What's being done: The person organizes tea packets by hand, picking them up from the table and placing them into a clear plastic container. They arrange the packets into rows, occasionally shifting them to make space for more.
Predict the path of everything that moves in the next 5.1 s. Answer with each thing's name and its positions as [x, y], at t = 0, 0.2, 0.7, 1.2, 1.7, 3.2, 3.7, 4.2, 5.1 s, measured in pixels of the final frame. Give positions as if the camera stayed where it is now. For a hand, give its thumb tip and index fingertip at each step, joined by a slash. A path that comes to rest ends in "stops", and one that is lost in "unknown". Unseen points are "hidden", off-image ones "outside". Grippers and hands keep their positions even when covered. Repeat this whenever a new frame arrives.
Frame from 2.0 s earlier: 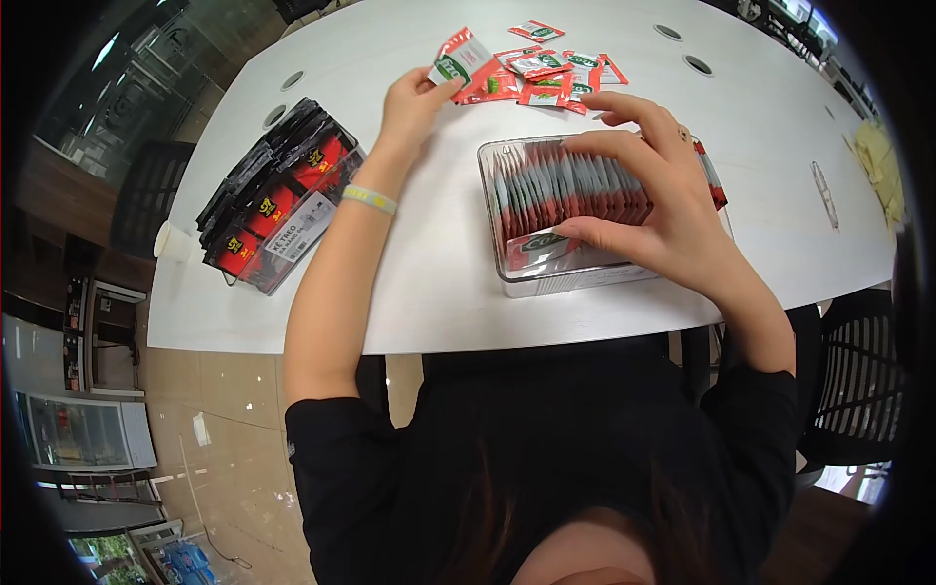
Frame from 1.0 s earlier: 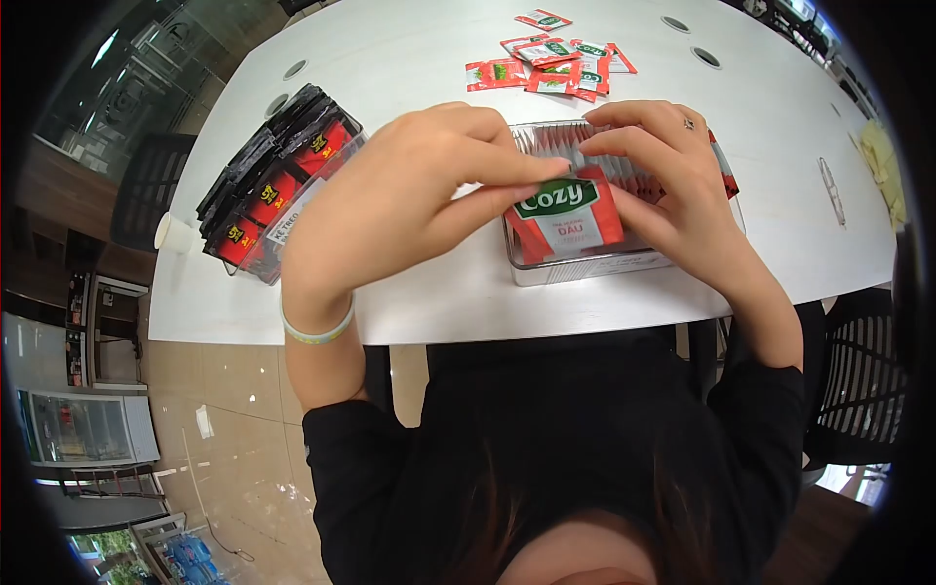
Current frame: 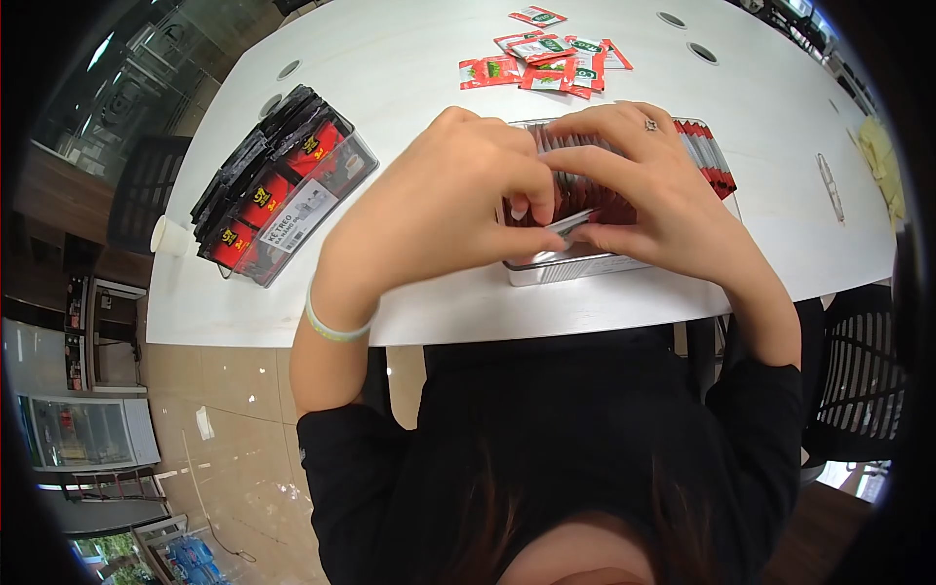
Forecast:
red Cozy tea packet: [559, 234] [553, 232] [542, 226] [545, 224] [536, 230] [544, 232] [544, 232] [544, 232] hidden
red Cozy tea packet: [488, 70] [488, 70] [493, 70] [487, 86] [484, 88] [566, 189] [576, 157] [573, 195] [544, 231]
left hand: [540, 237]/[526, 220] [505, 96]/[505, 86] [487, 80]/[480, 77] [486, 98]/[464, 74] [484, 96]/[465, 68] [549, 124]/[569, 59] [558, 174]/[543, 140] [548, 196]/[527, 180] [524, 143]/[506, 161]
right hand: [587, 223]/[559, 167] [584, 227]/[556, 175] [560, 217]/[537, 153] [594, 218]/[617, 186] [563, 219]/[582, 200] [589, 203]/[622, 163] [589, 198]/[630, 171] [605, 190]/[602, 151] [582, 245]/[629, 211]

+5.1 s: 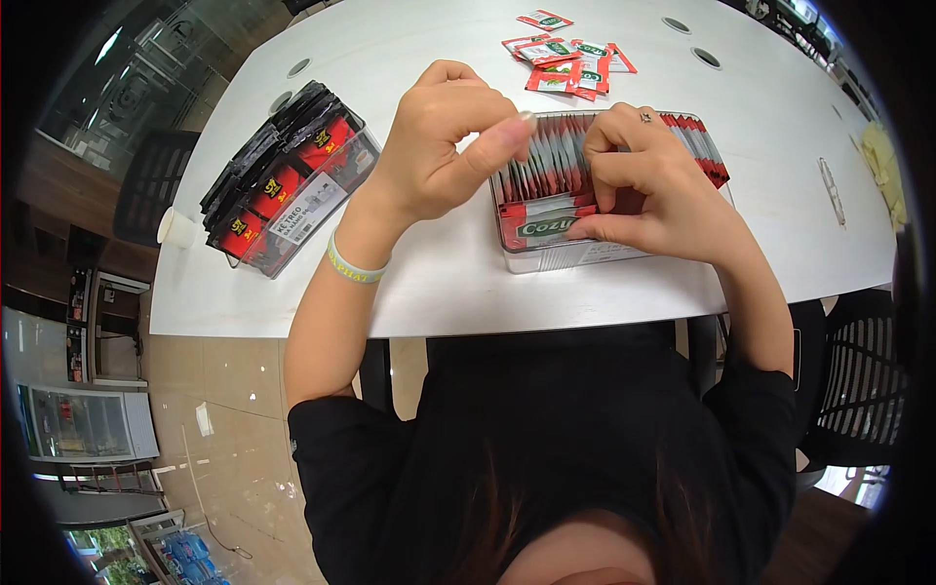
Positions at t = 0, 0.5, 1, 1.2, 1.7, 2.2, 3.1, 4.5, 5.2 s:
red Cozy tea packet: [591, 76] [591, 76] [591, 76] [591, 76] [591, 76] [620, 87] [664, 60] [580, 201] [536, 220]
left hand: [528, 137]/[511, 155] [507, 96]/[507, 142] [459, 57]/[490, 111] [482, 73]/[502, 122] [479, 73]/[494, 99] [494, 81]/[512, 113] [500, 83]/[515, 117] [154, 442]/[139, 366] [175, 510]/[148, 479]
right hand: [584, 238]/[629, 206] [587, 229]/[619, 209] [607, 213]/[661, 181] [648, 150]/[692, 137] [612, 53]/[622, 53] [619, 102]/[603, 60] [687, 71]/[681, 44] [594, 208]/[578, 185] [561, 232]/[537, 211]

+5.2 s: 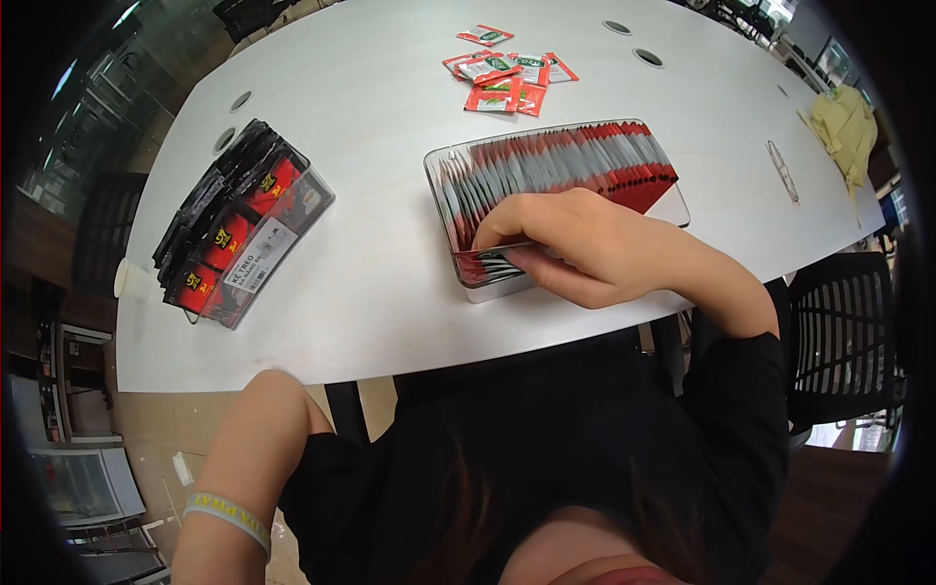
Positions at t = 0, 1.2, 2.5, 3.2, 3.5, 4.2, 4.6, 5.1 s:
red Cozy tea packet: [494, 257] [496, 260] [513, 252] hidden hidden hidden hidden hidden
red Cozy tea packet: [560, 69] [560, 69] [615, 76] [544, 243] [511, 242] [517, 245] [511, 246] [506, 250]
left hand: [183, 580]/[152, 556] [162, 552]/[76, 458] [456, 172]/[473, 136] [472, 190]/[482, 136] [475, 229]/[483, 126] [473, 237]/[455, 246] [488, 240]/[473, 239] [503, 279]/[518, 205]
right hand: [520, 265]/[495, 247] [513, 258]/[510, 236] [618, 83]/[621, 70] [583, 265]/[567, 245] [557, 271]/[540, 239] [558, 272]/[536, 217] [560, 246]/[539, 237] [595, 217]/[553, 191]

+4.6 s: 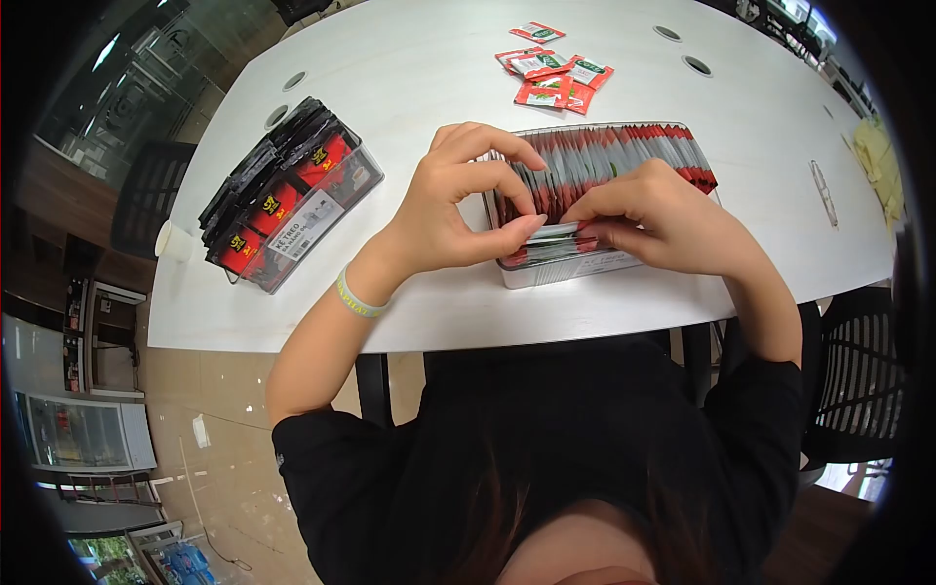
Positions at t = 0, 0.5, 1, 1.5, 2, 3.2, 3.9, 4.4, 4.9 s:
red Cozy tea packet: [588, 72] [588, 72] [588, 72] [590, 70] [608, 93] [547, 232] [538, 231] [544, 218] [537, 229]
red Cozy tea packet: [579, 98] [579, 98] [579, 98] [579, 98] [579, 98] [579, 98] [579, 98] [567, 104] [598, 99]
red Cozy tea packet: [543, 94] [543, 94] [543, 94] [543, 94] [543, 94] [543, 94] [543, 94] [543, 94] [572, 106]
left hand: [527, 224]/[513, 222] [538, 264]/[557, 193] [540, 260]/[524, 239] [546, 259]/[507, 236] [548, 273]/[495, 245] [542, 266]/[481, 230] [546, 264]/[500, 229] [548, 229]/[516, 184] [534, 261]/[493, 231]
right hand: [596, 238]/[576, 227] [630, 211]/[591, 181] [660, 73]/[650, 76] [591, 81]/[614, 60] [618, 96]/[615, 74] [595, 233]/[567, 221] [647, 173]/[601, 126] [571, 100]/[557, 72] [583, 103]/[581, 81]

